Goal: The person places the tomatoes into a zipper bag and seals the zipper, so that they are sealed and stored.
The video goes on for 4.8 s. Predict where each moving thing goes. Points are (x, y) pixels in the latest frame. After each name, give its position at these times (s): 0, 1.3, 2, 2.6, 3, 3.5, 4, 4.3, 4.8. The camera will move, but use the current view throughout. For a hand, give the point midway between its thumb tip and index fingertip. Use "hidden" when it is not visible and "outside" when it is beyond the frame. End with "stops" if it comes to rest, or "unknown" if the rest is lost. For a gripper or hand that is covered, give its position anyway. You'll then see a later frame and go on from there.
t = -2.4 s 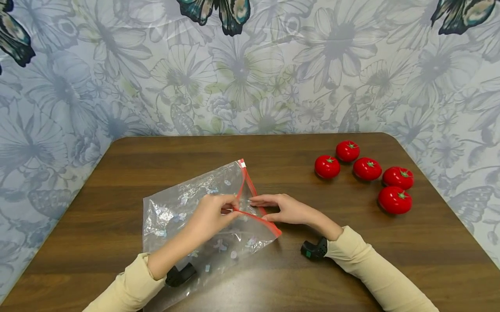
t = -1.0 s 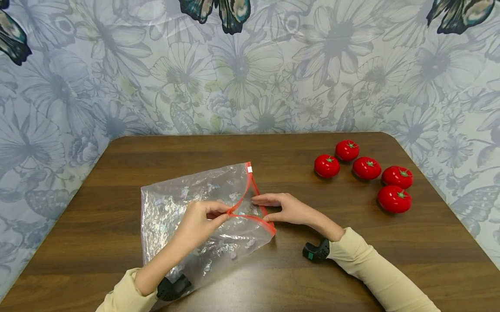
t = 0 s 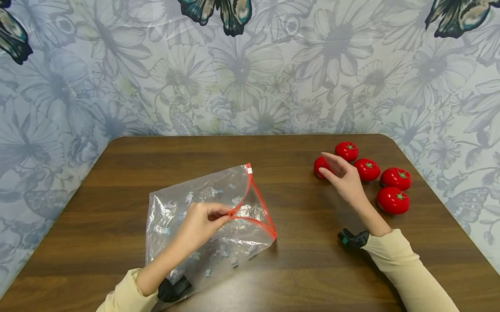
clear zipper bag with red seal: (208, 232) (211, 237) (214, 232) (214, 232) (216, 236) (218, 232) (215, 225) (218, 227) (219, 230)
red tomato: (324, 167) (327, 169) (319, 166) (299, 175) (286, 189) (278, 199) (271, 202) (271, 205) (272, 209)
left hand: (233, 218) (235, 224) (239, 219) (239, 219) (240, 222) (243, 218) (240, 213) (242, 216) (243, 219)
right hand: (322, 162) (328, 165) (319, 163) (298, 171) (284, 186) (276, 197) (268, 200) (268, 204) (276, 207)

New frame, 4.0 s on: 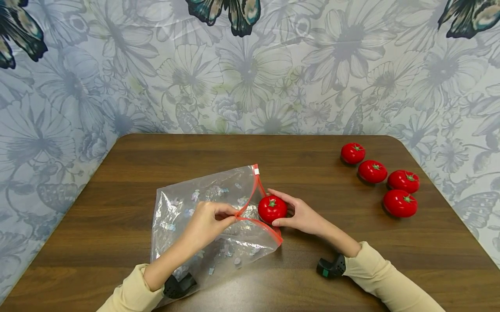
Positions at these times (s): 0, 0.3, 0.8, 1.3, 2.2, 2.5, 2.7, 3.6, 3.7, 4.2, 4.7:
clear zipper bag with red seal: (213, 231) (215, 233) (217, 237) (215, 238) (213, 241) (213, 245) (213, 244) (213, 243) (213, 244) (213, 244) hidden
red tomato: (273, 210) (272, 212) (272, 216) (260, 222) (248, 242) stops
right hand: (270, 207) (270, 211) (278, 214) (272, 221) (270, 233) (271, 227) (282, 206) (394, 171) (412, 174) (428, 191) unknown

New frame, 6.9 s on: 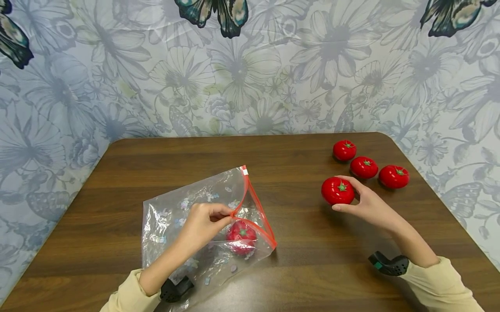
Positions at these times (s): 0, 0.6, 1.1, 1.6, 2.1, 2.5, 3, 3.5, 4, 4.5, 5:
red tomato: (337, 192) (294, 195) (271, 205) (262, 213) (262, 215) (262, 218) (254, 224) (246, 234) (241, 244) (236, 247) (236, 247)
right hand: (336, 192) (292, 198) (268, 207) (260, 214) (268, 210) (267, 214) (263, 221) (258, 229) (258, 236) (258, 235) (278, 205)

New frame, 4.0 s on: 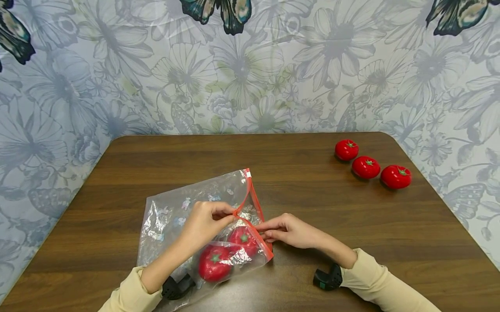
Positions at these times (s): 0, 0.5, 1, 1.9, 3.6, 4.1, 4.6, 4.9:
right hand: (259, 235) (259, 234) (280, 204) (371, 153) (404, 178) unknown

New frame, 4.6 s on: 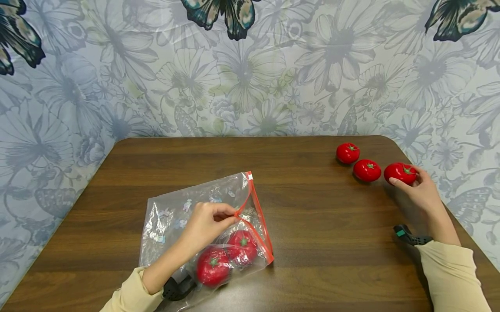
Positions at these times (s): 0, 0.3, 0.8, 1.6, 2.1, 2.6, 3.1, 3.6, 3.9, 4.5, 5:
red tomato: (400, 175) (397, 172) (388, 165) (342, 175) (314, 184) (292, 195) (272, 208) (261, 215) (261, 218) (253, 217) (244, 215)
right hand: (404, 172) (401, 168) (390, 161) (342, 172) (312, 183) (290, 195) (270, 208) (259, 216) (258, 217) (263, 215) (256, 217)

